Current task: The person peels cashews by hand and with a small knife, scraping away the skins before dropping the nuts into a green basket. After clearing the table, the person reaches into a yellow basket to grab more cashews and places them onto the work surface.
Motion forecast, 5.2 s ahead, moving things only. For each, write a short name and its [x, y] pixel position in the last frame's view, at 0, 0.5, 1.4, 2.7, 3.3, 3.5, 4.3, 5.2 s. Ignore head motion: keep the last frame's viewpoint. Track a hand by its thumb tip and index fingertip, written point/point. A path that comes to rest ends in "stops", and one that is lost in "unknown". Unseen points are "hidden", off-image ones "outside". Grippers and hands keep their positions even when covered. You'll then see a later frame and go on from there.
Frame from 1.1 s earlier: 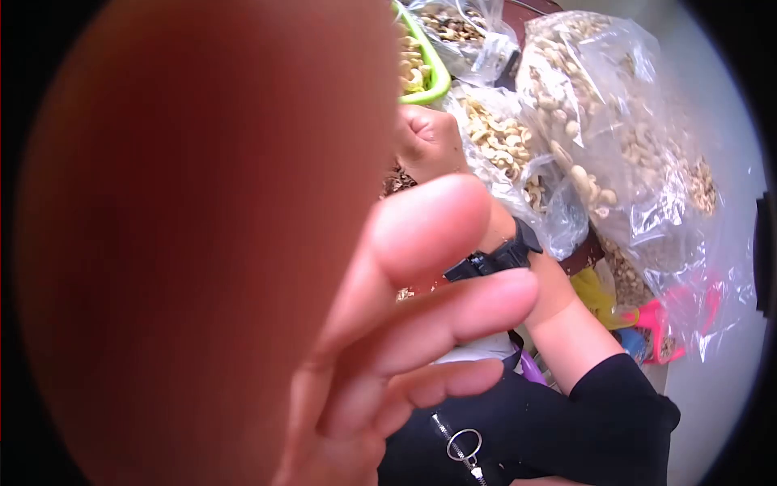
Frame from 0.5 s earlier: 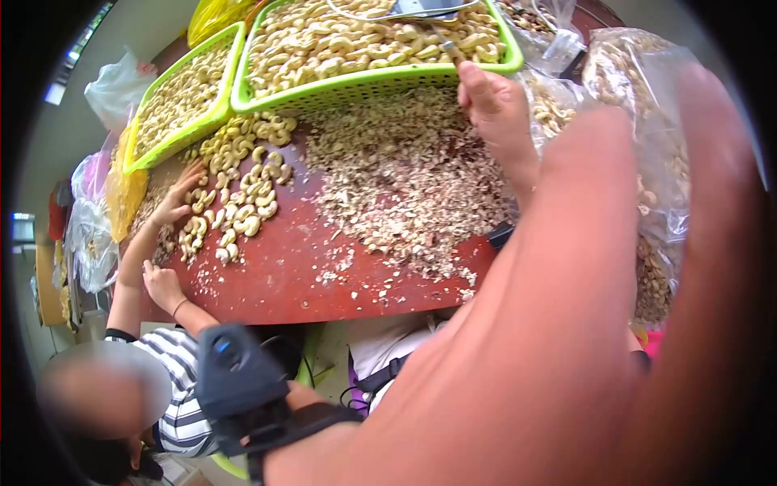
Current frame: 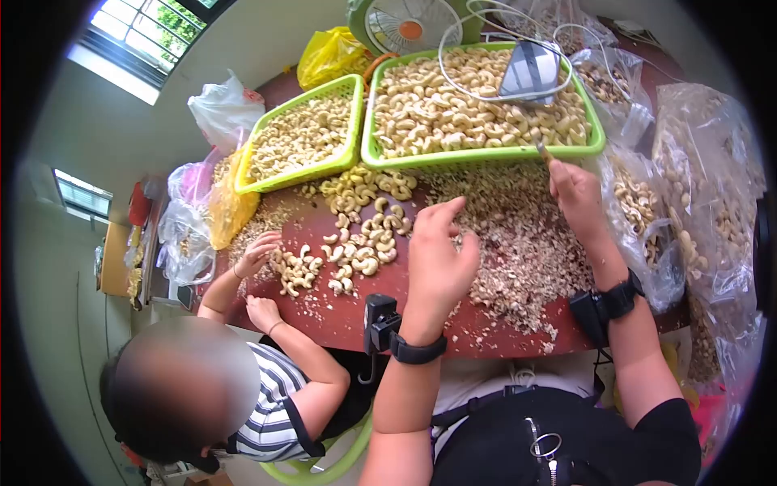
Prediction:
small peeling knife: [545, 154] [529, 168] [516, 178] [487, 202] [486, 202] [487, 204] stops
left hand: [467, 234]/[461, 202] [399, 216]/[392, 216] [391, 199]/[391, 198] [462, 198]/[454, 178] [465, 199]/[460, 182] [463, 200]/[461, 181] [466, 204]/[464, 183] [468, 206]/[466, 187]
right hand: [554, 162]/[556, 193] [539, 177]/[551, 205] [526, 189]/[542, 212] [497, 211]/[510, 232] stops

